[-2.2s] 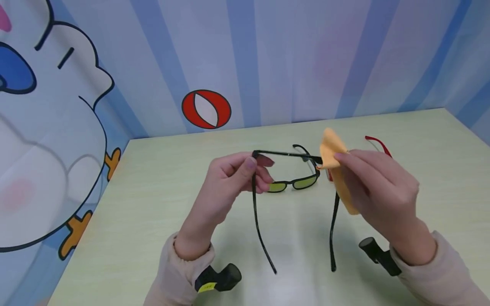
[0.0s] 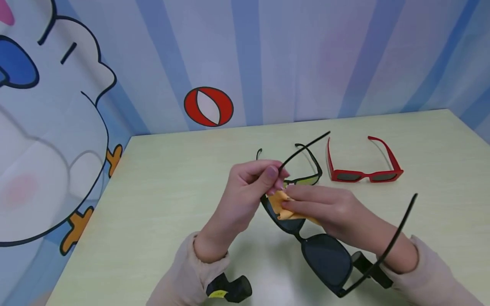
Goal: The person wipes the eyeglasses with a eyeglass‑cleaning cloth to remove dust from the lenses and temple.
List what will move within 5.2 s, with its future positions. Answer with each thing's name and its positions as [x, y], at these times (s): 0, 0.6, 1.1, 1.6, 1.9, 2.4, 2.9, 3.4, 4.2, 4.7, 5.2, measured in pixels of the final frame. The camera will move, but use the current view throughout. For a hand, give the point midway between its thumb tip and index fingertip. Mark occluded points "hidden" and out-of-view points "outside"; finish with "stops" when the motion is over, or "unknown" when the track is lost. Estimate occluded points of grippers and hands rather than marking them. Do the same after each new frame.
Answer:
black sunglasses with dark lenses: [299, 237] [300, 245] [290, 251] [294, 227] [296, 220] [302, 222] [309, 226] [304, 243] [294, 217] [308, 230] [297, 227]
orange cleaning cloth: [285, 207] [285, 219] [278, 223] [287, 214] [287, 209] [289, 206] [292, 220] [287, 230] [287, 209] [291, 218] [287, 212]
left hand: [278, 171] [283, 169] [280, 167] [271, 162] [272, 163] [278, 172] [291, 183] [285, 176] [271, 166] [289, 179] [272, 163]
right hand: [287, 205] [285, 215] [285, 228] [289, 220] [290, 208] [291, 200] [291, 205] [285, 216] [285, 208] [287, 204] [291, 213]

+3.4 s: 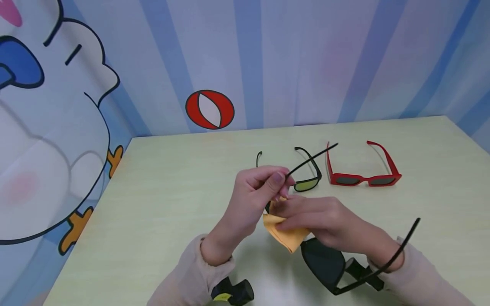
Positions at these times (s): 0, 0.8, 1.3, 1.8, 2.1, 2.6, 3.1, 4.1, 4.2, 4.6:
black sunglasses with dark lenses: [303, 243] [294, 218] [308, 231] [296, 227] [292, 219] [278, 201] [276, 211] [273, 207] [271, 204] [267, 200]
orange cleaning cloth: [286, 230] [287, 210] [290, 219] [287, 213] [294, 198] [301, 200] [290, 214] [286, 213] [284, 210] [288, 197]
left hand: [285, 176] [272, 167] [289, 180] [273, 164] [266, 160] [243, 149] [237, 148] [240, 151] [239, 151] [231, 148]
right hand: [285, 216] [285, 209] [287, 205] [291, 214] [295, 196] [315, 199] [301, 212] [296, 219] [297, 216] [298, 205]

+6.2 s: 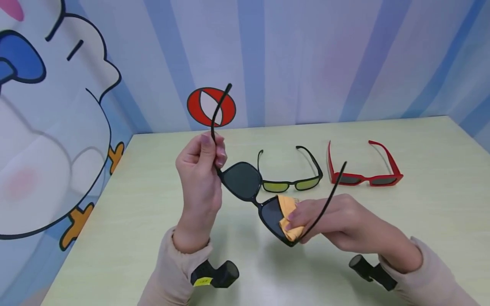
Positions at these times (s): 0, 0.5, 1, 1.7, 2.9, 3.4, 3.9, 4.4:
black sunglasses with dark lenses: [257, 203] [273, 214] [265, 209] [271, 220] [265, 183] [265, 204] [252, 206] hidden
orange cleaning cloth: [290, 218] [285, 223] [289, 226] [282, 236] [318, 180] [288, 201] [287, 216] hidden
left hand: [219, 137] [239, 146] [233, 142] [248, 151] [229, 143] [234, 145] [221, 140] unknown
right hand: [300, 226] [297, 225] [298, 232] [294, 241] [311, 174] [290, 204] [294, 212] unknown

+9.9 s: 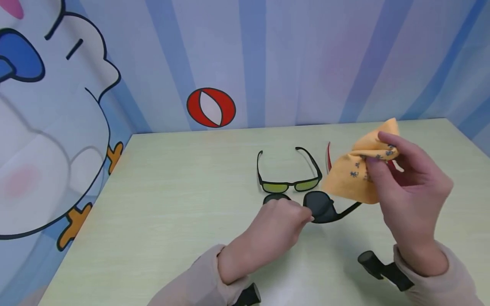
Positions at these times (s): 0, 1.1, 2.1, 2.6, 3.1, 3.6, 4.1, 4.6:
black sunglasses with dark lenses: [305, 208] [299, 219] [319, 239] [326, 251] [327, 251] [320, 262] [316, 240] [324, 257]
orange cleaning cloth: [361, 167] [405, 170] [324, 186] [318, 202] [338, 187] [370, 176] [362, 166] [333, 190]
left hand: [303, 219] [282, 172] [294, 182] [309, 189] [310, 191] [308, 192] [299, 182] [312, 194]
right hand: [366, 148] [398, 149] [322, 167] [317, 180] [339, 167] [370, 157] [356, 145] [334, 175]

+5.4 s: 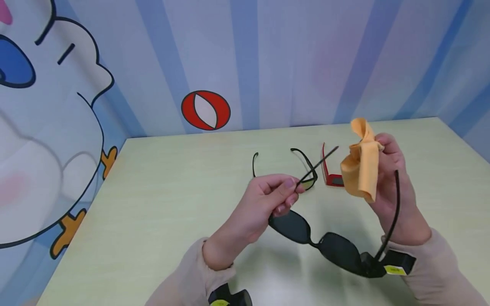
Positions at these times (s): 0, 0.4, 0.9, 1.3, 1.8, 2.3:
black sunglasses with dark lenses: [315, 244] [286, 202] [231, 170] [224, 178] stops
orange cleaning cloth: [362, 162] [365, 150] [374, 147] [380, 146] [383, 145] hidden
left hand: [294, 185] [250, 152] [201, 141] [198, 153] [198, 157] unknown
right hand: [363, 146] [366, 134] [373, 130] [378, 128] [380, 127] unknown

